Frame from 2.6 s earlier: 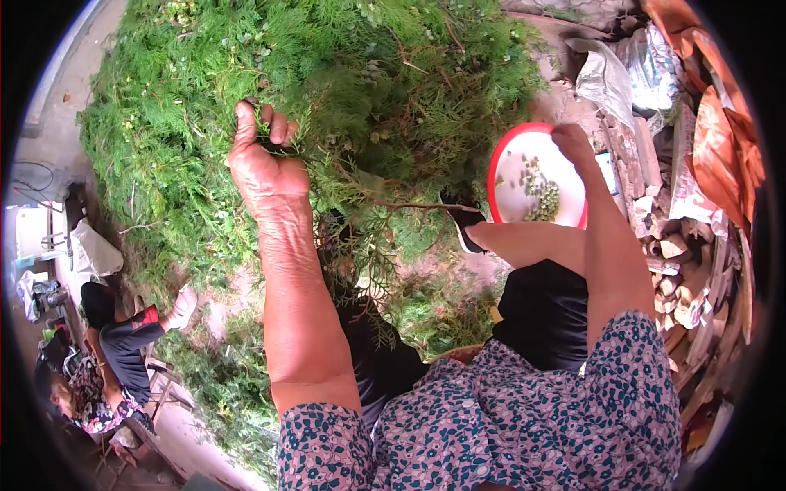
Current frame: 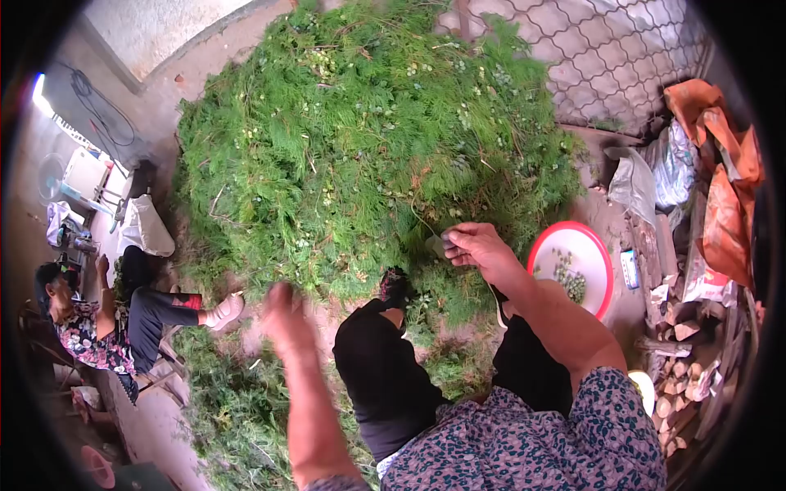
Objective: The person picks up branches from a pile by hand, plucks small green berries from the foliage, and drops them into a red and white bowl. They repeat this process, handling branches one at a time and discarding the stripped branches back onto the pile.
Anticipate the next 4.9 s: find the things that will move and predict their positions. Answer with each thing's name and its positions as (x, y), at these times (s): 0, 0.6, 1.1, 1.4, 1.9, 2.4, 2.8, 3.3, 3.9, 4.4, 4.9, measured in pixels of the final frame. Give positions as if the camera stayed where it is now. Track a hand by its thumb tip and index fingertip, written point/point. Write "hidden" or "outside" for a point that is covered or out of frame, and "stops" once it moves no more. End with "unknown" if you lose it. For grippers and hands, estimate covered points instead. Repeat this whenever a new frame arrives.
bunch of green cypress sprigs: hidden (358, 193) (349, 199) (349, 199) (357, 197) (351, 199) (339, 201) (340, 203) (385, 177) (411, 178) (438, 175)
cypress branch with blue-green berries: hidden (372, 112) (372, 112) (372, 112) (414, 125) hidden hidden hidden hidden hidden hidden
left hand: (277, 290)/(281, 282) (348, 199)/(349, 194) (326, 197)/(337, 195) (323, 201)/(332, 199) (332, 199)/(339, 197) (325, 199)/(335, 198) (319, 202)/(329, 200) (325, 202)/(333, 200) (384, 174)/(386, 173) (408, 181)/(412, 182) (447, 180)/(432, 170)
right hand: (452, 232)/(446, 235) (381, 140)/(387, 147) (380, 185)/(382, 189) (402, 113)/(406, 107) (451, 129)/(453, 127) (391, 148)/(386, 129) (361, 159)/(357, 155) (361, 142)/(357, 138) (416, 179)/(413, 174) (459, 162)/(448, 158) (471, 172)/(471, 150)

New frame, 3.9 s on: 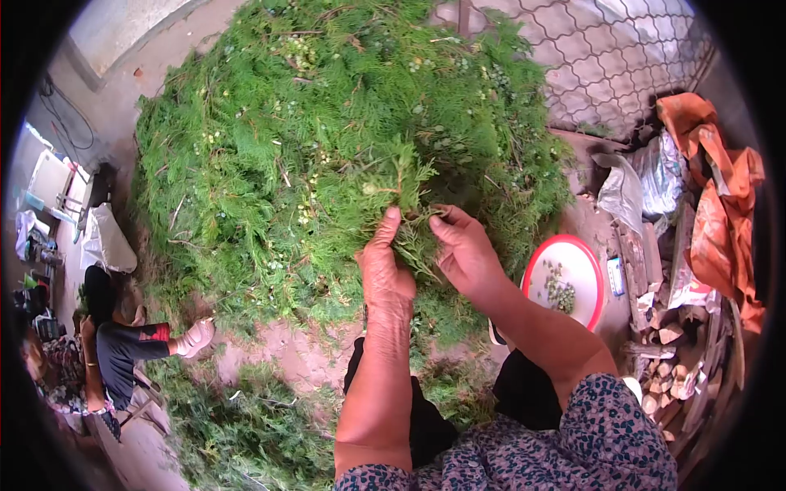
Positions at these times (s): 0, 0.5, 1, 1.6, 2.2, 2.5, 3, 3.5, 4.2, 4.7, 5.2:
bunch of green cypress sprigs: (393, 211) (425, 212) (461, 211) (467, 225) (465, 230) (477, 228) (466, 236) (451, 223) (469, 224) (483, 241) (482, 245)
handful of small green berries: hidden hidden hidden hidden (522, 204) (520, 205) (518, 208) (539, 193) (531, 201) (524, 207) (531, 207)
left hand: (393, 209)/(391, 203) (424, 217)/(426, 216) (475, 220)/(452, 203) (477, 225)/(457, 208) (474, 232)/(459, 218) (484, 231)/(465, 218) (479, 234)/(464, 226) (459, 215)/(432, 203) (492, 228)/(478, 216) (477, 256)/(488, 228) (471, 253)/(480, 241)
right hand: (435, 215)/(429, 208) (490, 197)/(472, 188) (498, 206)/(501, 180) (526, 185)/(518, 183) (523, 195)/(514, 193) (502, 220)/(495, 204) (524, 198)/(512, 203) (552, 181)/(538, 178) (506, 215)/(496, 207) (533, 195)/(522, 200) (500, 229)/(491, 217)

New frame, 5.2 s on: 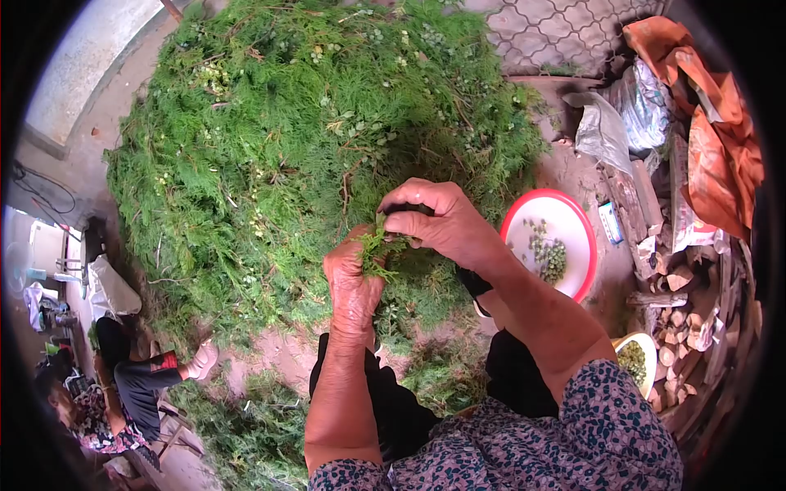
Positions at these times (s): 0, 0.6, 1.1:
bunch of green cypress sprigs: (381, 243) (375, 225) (371, 240)
handful of small green berries: (430, 187) (446, 183) hidden
left hand: (379, 251)/(382, 237) (369, 224)/(353, 206) (354, 234)/(357, 225)
right hand: (388, 225)/(382, 211) (452, 156)/(442, 165) (554, 207)/(559, 209)

